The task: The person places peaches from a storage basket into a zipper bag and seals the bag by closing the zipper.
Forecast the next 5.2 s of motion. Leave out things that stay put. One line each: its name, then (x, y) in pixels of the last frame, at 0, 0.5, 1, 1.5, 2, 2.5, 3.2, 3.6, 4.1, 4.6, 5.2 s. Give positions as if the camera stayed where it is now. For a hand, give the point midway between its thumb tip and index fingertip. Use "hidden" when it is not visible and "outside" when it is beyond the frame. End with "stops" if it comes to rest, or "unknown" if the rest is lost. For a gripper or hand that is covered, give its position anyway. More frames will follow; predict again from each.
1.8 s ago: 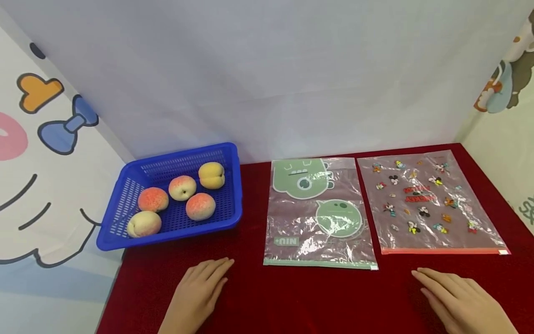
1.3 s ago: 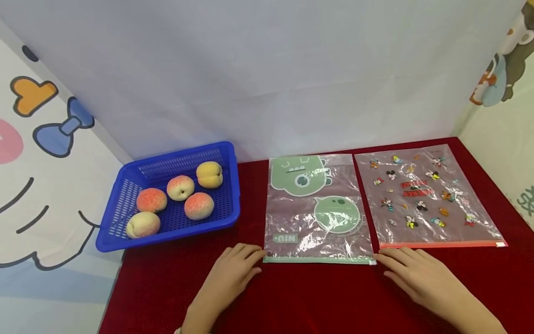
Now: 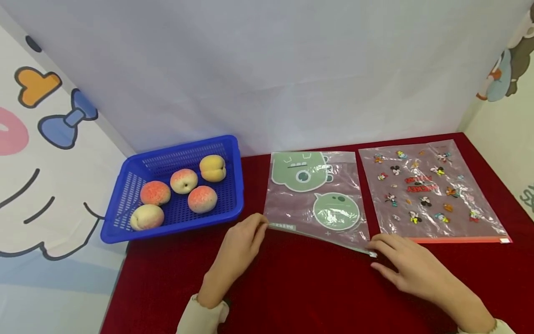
clear zipper bag with green cartoon print: (317, 200) (318, 200) (322, 207) (324, 206) (324, 210) (323, 221) (322, 220) (322, 219) (322, 222) (324, 223) (330, 226)
left hand: (264, 222) (259, 208) (254, 190) (257, 177) (270, 170) (316, 203) (342, 225) (341, 226) (337, 228) (337, 229) (325, 226)
right hand: (360, 252) (372, 241) (390, 232) (394, 226) (380, 226) (361, 229) (350, 233) (348, 234) (346, 236) (347, 239) (363, 236)

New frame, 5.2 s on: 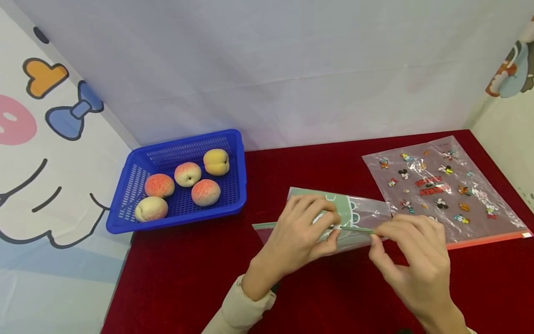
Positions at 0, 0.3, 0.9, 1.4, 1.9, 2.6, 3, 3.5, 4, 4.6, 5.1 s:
clear zipper bag with green cartoon print: (332, 221) (332, 221) (332, 221) (333, 223) (336, 224) (339, 226) (341, 227) (342, 228) (343, 229) (344, 231) (350, 234)
left hand: (328, 221) (330, 221) (334, 225) (331, 226) (328, 224) (322, 220) (320, 219) (313, 215) (305, 211) (294, 204) (288, 201)
right hand: (365, 231) (365, 233) (359, 233) (366, 234) (373, 235) (381, 235) (386, 237) (391, 238) (396, 241) (410, 242) (424, 249)

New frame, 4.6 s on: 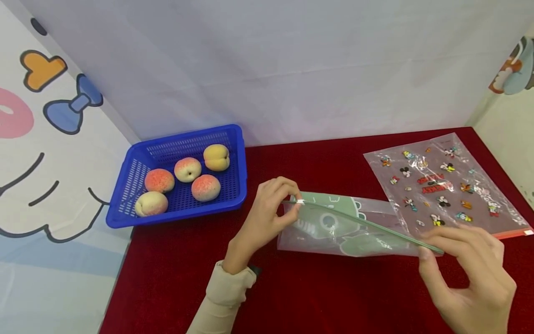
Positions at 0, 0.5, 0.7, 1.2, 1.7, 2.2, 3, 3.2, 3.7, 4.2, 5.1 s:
clear zipper bag with green cartoon print: (345, 228) (351, 231) (352, 233) (352, 235) (350, 233) (343, 228) (341, 227) (341, 226) (340, 225) (340, 226) (335, 217)
left hand: (295, 201) (289, 197) (288, 197) (286, 199) (284, 198) (283, 186) (280, 182) (280, 182) (283, 183) (284, 185) (292, 206)
right hand: (413, 239) (426, 246) (427, 250) (425, 255) (419, 252) (381, 268) (325, 249) (317, 249) (315, 248) (320, 246) (318, 233)

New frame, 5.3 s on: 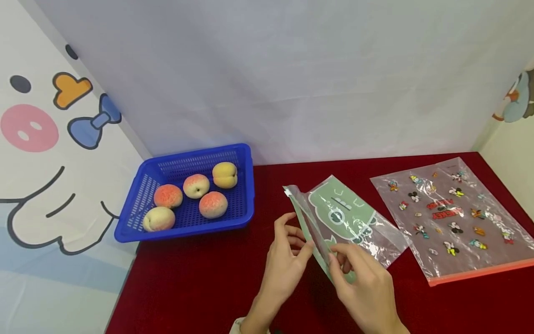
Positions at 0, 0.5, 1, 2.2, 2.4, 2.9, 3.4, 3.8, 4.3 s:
clear zipper bag with green cartoon print: (343, 234) (341, 238) (339, 229) (329, 245) (332, 244) (325, 236) (329, 230) (338, 229) (338, 232)
left hand: (299, 223) (294, 228) (277, 225) (296, 219) (291, 215) (285, 212) (297, 232) (302, 243) (304, 243)
right hand: (324, 249) (344, 236) (375, 226) (338, 246) (333, 253) (315, 277) (335, 250) (349, 241) (355, 241)

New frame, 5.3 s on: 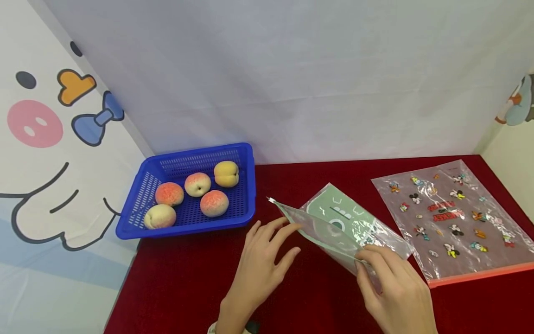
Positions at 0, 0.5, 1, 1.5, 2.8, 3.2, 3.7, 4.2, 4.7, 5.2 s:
red-blushed peach: (214, 203) (214, 203) (214, 203) (214, 203) (214, 203) (216, 204) (216, 203) (216, 202) (217, 197) (233, 196)
left hand: (295, 233) (261, 226) (239, 213) (228, 207) (216, 194) (222, 193) (227, 199) (226, 199) (226, 194) (240, 195)
right hand: (349, 256) (349, 252) (344, 257) (348, 254) (364, 246) (363, 247) (361, 248) (359, 245) stops

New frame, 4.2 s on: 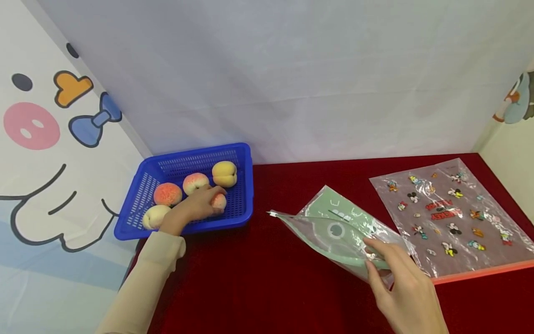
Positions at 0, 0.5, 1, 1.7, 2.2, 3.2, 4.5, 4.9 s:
clear zipper bag with green cartoon print: (343, 237) (343, 236) (343, 237) (343, 236) (342, 236) (344, 236) (345, 231) (349, 227)
red-blushed peach: (214, 202) (215, 198) (230, 196) (280, 217) (307, 230) (319, 229) (308, 217) (317, 216)
left hand: (224, 199) (224, 194) (238, 195) (286, 219) (312, 228) (323, 224) (310, 202) (303, 187)
right hand: (356, 245) (355, 248) (353, 247) (350, 244) (345, 243) (347, 223) (353, 218) (367, 213)

